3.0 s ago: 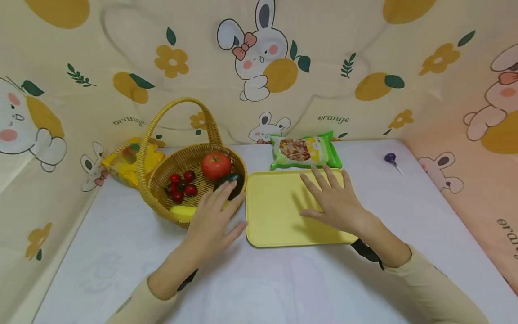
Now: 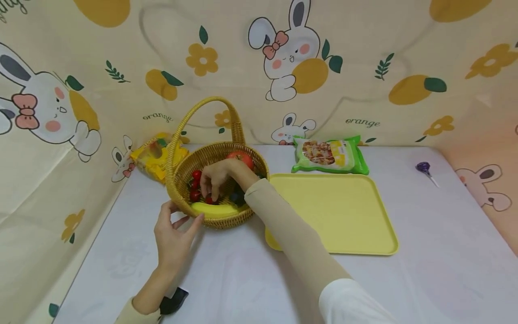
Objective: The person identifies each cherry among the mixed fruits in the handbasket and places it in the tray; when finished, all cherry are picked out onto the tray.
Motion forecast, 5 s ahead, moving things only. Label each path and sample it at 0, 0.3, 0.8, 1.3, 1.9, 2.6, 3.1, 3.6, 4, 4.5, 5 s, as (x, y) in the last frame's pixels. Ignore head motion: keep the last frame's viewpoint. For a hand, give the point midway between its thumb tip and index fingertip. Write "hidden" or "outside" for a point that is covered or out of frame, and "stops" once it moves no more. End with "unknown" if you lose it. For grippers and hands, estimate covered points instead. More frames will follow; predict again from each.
red cherry: (210, 199) (207, 176) (293, 163) (290, 178) (288, 182) stops
red cherry: (197, 176) (197, 176) (197, 176) (197, 176) (197, 176) (197, 176) (197, 176) (195, 178) (194, 177) (245, 160) (318, 174)
right hand: (214, 198) (213, 174) (293, 164) (292, 180) (291, 184) (207, 164) (199, 168) (200, 177) (199, 178) (246, 162) (319, 177)

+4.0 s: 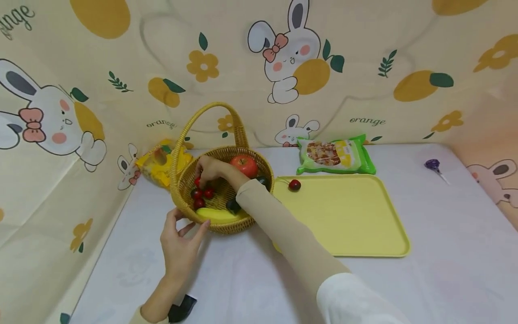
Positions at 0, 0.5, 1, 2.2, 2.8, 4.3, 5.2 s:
red cherry: (198, 182) (248, 164) (323, 175) (321, 183) hidden (320, 183) (320, 183)
red cherry: (209, 193) (209, 193) (209, 193) (209, 193) (209, 193) (208, 194) (319, 148)
right hand: (204, 183) (249, 166) (324, 178) (323, 186) (245, 159) (209, 190) (315, 152)

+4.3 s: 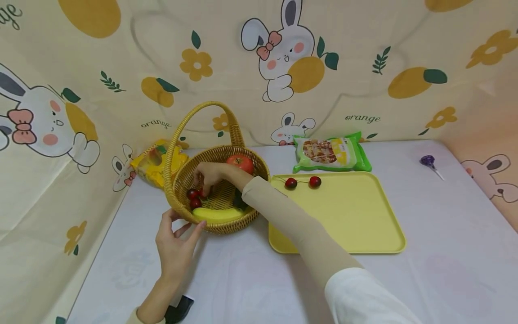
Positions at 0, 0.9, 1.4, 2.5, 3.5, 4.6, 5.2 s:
red cherry: (203, 193) (314, 147) (344, 172) hidden (345, 184) stops
red cherry: (193, 193) (193, 193) (193, 193) (193, 193) (193, 193) (192, 194) (200, 166)
right hand: (205, 190) (310, 151) (345, 173) unknown

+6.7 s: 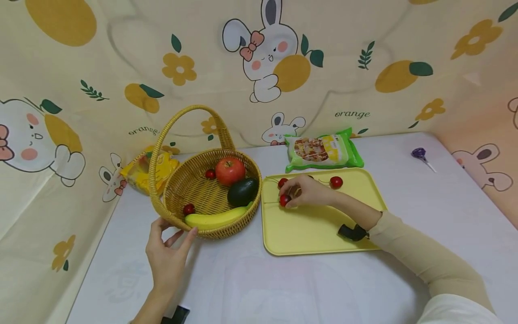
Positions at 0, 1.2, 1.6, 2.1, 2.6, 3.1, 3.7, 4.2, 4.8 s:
red cherry: (189, 210) (189, 210) (189, 210) (186, 210) (187, 208) (203, 169) (308, 192) (308, 201) (309, 202)
right hand: (287, 202) (216, 182) (185, 194) (189, 207) (192, 208) (207, 174) (308, 196) (310, 205) (245, 163)

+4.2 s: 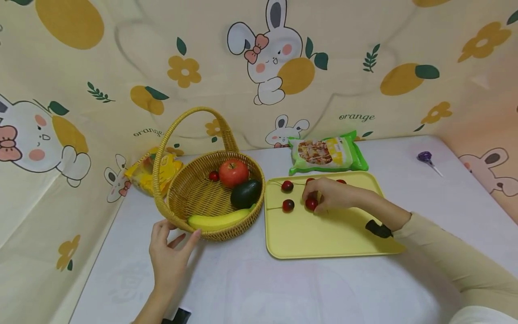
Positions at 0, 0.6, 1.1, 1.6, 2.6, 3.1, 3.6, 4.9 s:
red cherry: (214, 176) (214, 176) (214, 176) hidden hidden hidden (222, 207) (205, 194)
right hand: (314, 208) (249, 165) (188, 172) (196, 181) (199, 182) (206, 192) (207, 204) (209, 199)

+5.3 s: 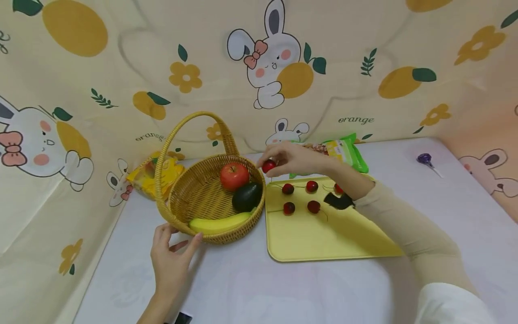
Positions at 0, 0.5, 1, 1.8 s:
red cherry: (270, 167) (337, 194) (343, 208) (343, 209)
right hand: (267, 173) (334, 197) (346, 209) (336, 190)

